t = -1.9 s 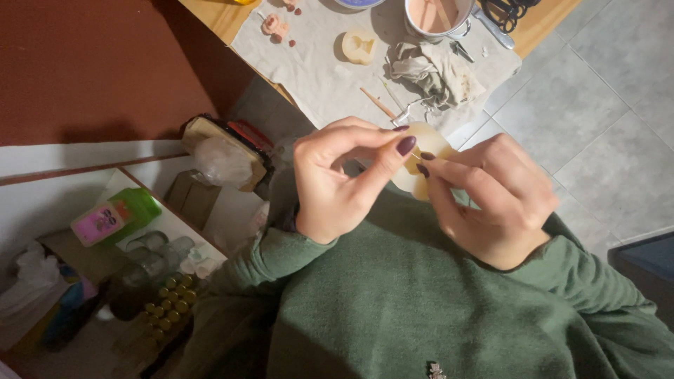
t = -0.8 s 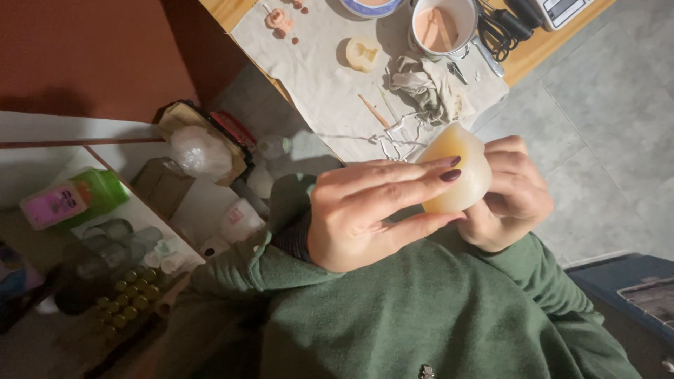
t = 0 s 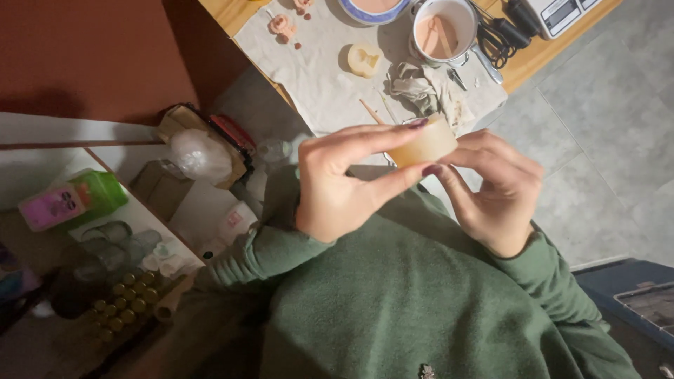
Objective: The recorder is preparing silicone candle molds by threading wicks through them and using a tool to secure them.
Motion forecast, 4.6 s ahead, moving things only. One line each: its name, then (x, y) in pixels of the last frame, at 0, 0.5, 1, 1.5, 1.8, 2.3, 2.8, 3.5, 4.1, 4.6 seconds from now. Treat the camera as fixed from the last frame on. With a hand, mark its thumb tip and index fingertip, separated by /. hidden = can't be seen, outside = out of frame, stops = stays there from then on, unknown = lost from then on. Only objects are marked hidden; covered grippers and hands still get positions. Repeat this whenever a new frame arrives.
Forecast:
pale yellow silicone mold: (423, 143) (423, 124) (413, 162) (412, 166) (411, 169) (413, 181) (407, 198) (402, 229) (402, 206) (402, 208)
metal needle: hidden hidden hidden (420, 115) (415, 121) (426, 137) (456, 128) (455, 201) (447, 179) hidden
white wick piece: hidden hidden (421, 181) (411, 173) (412, 174) (412, 186) (433, 152) (442, 219) (425, 190) (420, 189)
left hand: (423, 170)/(416, 129) (427, 149)/(423, 106) (402, 157)/(402, 110) (403, 164)/(411, 138) (405, 161)/(408, 140) (405, 171)/(415, 141) (399, 191)/(414, 165) (403, 239)/(423, 223) (428, 225)/(408, 203) (420, 227)/(412, 207)
right hand: (436, 163)/(445, 154) (433, 136)/(437, 135) (424, 122)/(410, 120) (427, 105)/(425, 110) (424, 118)/(421, 126) (435, 125)/(437, 124) (466, 112)/(470, 118) (458, 181)/(453, 183) (474, 170)/(479, 169) (600, 122)/(608, 117)

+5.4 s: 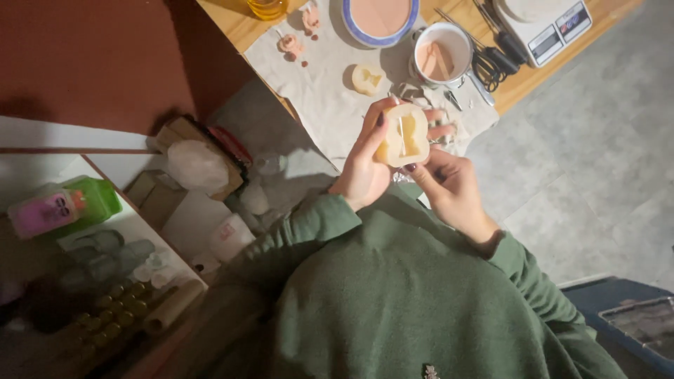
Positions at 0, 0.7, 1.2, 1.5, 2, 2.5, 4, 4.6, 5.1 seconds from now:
pale yellow silicone mold: (402, 136) (392, 129) (386, 124) (386, 127) (382, 131) (378, 128) (376, 125) (332, 149) (354, 141)
white wick piece: (401, 138) (389, 131) (385, 126) (383, 128) (380, 135) (376, 132) (375, 127) (332, 150) (353, 138)
left hand: (382, 119)/(402, 99) (358, 100)/(393, 88) (348, 97)/(390, 89) (352, 97)/(388, 95) (349, 95)/(397, 102) (344, 91)/(387, 94) (334, 88)/(383, 74) (317, 127)/(351, 115) (343, 118)/(367, 114)
right hand: (412, 166)/(407, 163) (399, 180)/(401, 181) (402, 172)/(394, 163) (396, 175)/(405, 181) (387, 200)/(403, 206) (389, 219)/(403, 225) (389, 226)/(392, 216) (438, 161)/(425, 144) (374, 158)/(369, 149)

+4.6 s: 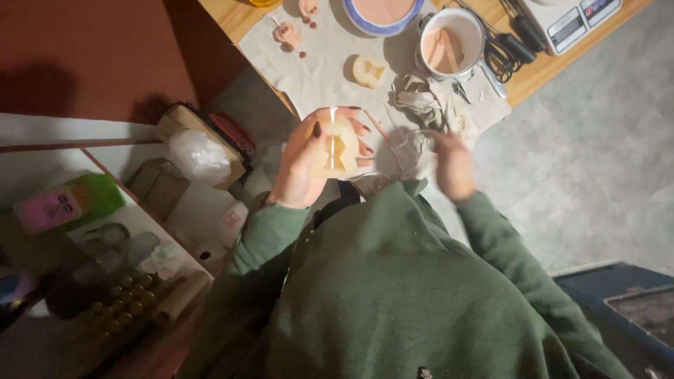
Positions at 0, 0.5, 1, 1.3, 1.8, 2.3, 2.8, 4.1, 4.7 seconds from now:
pale yellow silicone mold: (333, 148) (356, 138) (398, 125) (418, 120) (441, 117) (456, 131) (455, 139) (450, 140) (436, 130)
black wick trimmer: (495, 48) (495, 48) (495, 48) (504, 33) (577, 95) (541, 148) (543, 148) (531, 155) (508, 36)
white wick piece: (333, 149) (355, 134) (399, 123) (417, 120) (441, 118) (459, 128) (455, 137) (450, 139) (437, 129)
left hand: (316, 127)/(352, 111) (344, 115)/(369, 108) (384, 84)/(414, 104) (409, 91)/(431, 104) (450, 83)/(474, 86) (468, 101)/(488, 125) (468, 112)/(488, 136) (459, 113)/(473, 134) (434, 92)/(462, 113)
right hand: (443, 151)/(429, 133) (377, 149)/(371, 139) (546, 79)/(545, 67) (511, 75)/(511, 62) (582, 144)/(544, 136) (553, 204)/(521, 186) (557, 195)/(516, 191) (536, 205)/(514, 199) (517, 87)/(521, 72)

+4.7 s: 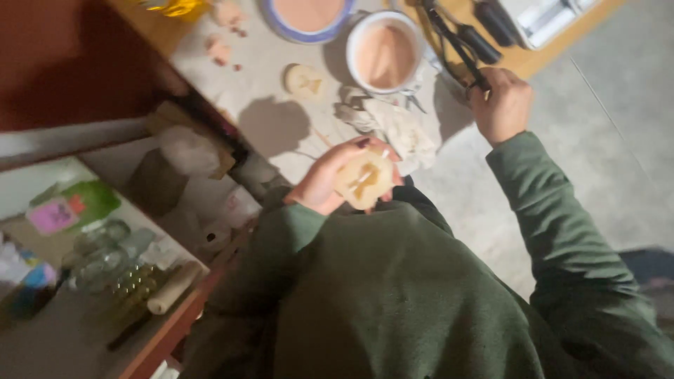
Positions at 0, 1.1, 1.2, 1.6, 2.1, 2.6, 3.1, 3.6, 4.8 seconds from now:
pale yellow silicone mold: (364, 179) (422, 132) (436, 142) (426, 146) (352, 107) (321, 156) (267, 161) (247, 178) (246, 208)
black wick trimmer: (455, 44) (427, 26) (427, 26) (427, 26) (427, 26) (427, 26) outside outside (328, 249)
white wick piece: (365, 178) hidden hidden hidden (352, 107) (325, 155) (266, 161) (247, 180) (243, 209)
left hand: (356, 141)/(393, 156) (396, 121)/(420, 96) (410, 108)/(423, 88) (401, 88)/(436, 104) (314, 89)/(359, 61) (324, 184)/(322, 128) (283, 189)/(266, 138) (266, 216)/(256, 147) (256, 252)/(259, 181)
right hand: (480, 91)/(483, 75) (405, 160)/(419, 131) (428, 165)/(433, 143) (406, 173)/(429, 141) (370, 162)/(370, 142) (350, 163)/(341, 144) (463, 29)/(458, 14) (446, 22)/(445, 9) (410, 276)/(394, 244)

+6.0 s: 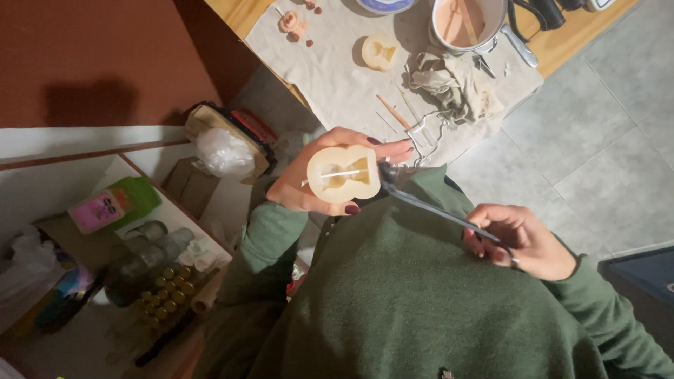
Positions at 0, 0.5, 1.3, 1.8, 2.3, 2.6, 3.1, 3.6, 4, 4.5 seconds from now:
pale yellow silicone mold: (343, 174) (370, 120) (322, 58) (308, 59) stops
black wick trimmer: (440, 213) (573, 97) outside outside stops
white wick piece: (341, 174) (371, 120) (323, 58) (309, 59) stops
long white wick string: (421, 137) (421, 137) (421, 137) (421, 137) (389, 144) (386, 145) (394, 148) (397, 139) (406, 155) (417, 139)
left hand: (341, 215)/(362, 156) (377, 151)/(376, 102) (310, 101)/(308, 82) (365, 136)/(370, 131) (377, 127)/(378, 124) (360, 144)/(361, 144) (385, 144)/(383, 136) (383, 145)/(383, 140) (365, 126)/(365, 123) (368, 112)/(375, 107)
right hand: (486, 250)/(468, 238) (576, 164)/(565, 167) (546, 46)/(553, 37) (548, 38)/(547, 22) (405, 141)/(402, 133) (421, 157)/(420, 154) (406, 190)/(406, 186) (425, 149)/(419, 151) (543, 131)/(543, 132) (464, 135)/(462, 128)

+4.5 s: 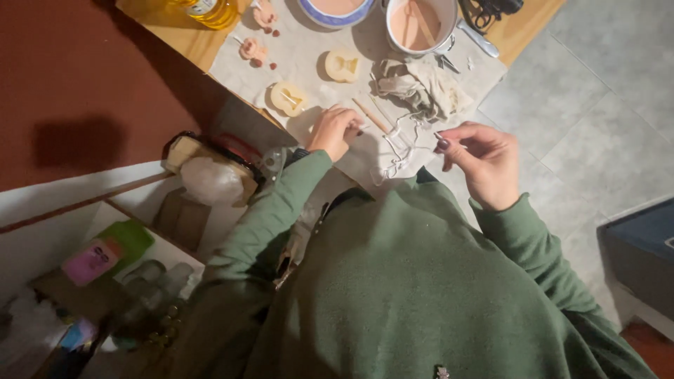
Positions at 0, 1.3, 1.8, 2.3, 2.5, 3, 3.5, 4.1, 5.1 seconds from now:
metal needle: hidden (507, 178) (513, 184) (501, 185) (493, 183) (484, 197) (485, 191) (499, 198) (509, 204)
long white wick string: (402, 153) (497, 148) (498, 147) (493, 145) (491, 151) (473, 172) (483, 156) (485, 166) (491, 167)
left hand: (353, 130)/(358, 125) (476, 178)/(500, 172) (479, 179)/(504, 174) (486, 196)/(490, 182) (479, 195)/(481, 186) (474, 218)/(481, 203) (464, 191)/(461, 183) (469, 198)/(487, 192) (476, 199)/(496, 197)
right hand: (446, 143)/(443, 136) (526, 188)/(555, 193) (525, 187)/(544, 191) (527, 164)/(561, 197) (526, 185)/(553, 206) (512, 225)/(553, 205) (518, 196)/(527, 187) (504, 203)/(531, 207) (508, 202)/(535, 214)

